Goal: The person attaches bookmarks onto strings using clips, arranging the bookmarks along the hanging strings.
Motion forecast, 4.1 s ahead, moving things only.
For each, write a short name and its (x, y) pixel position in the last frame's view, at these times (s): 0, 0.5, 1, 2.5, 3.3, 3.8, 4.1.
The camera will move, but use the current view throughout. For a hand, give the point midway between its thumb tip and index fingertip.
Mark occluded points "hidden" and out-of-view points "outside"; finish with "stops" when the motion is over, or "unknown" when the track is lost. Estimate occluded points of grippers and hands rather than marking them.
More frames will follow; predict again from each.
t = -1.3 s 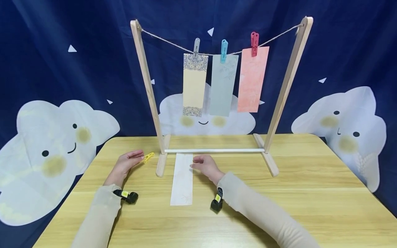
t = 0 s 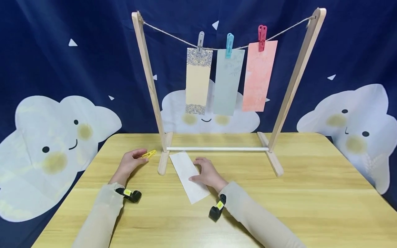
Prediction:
white bookmark: (189, 177) (190, 177) (190, 177) (193, 147) (183, 104) (177, 85) (176, 79)
yellow clothespin: (150, 154) (149, 154) (149, 154) (145, 134) (152, 86) (160, 49) (168, 34)
left hand: (144, 155) (146, 155) (146, 155) (140, 125) (151, 69) (162, 29) (169, 11)
right hand: (190, 172) (192, 174) (192, 170) (200, 145) (192, 106) (186, 89) (185, 84)

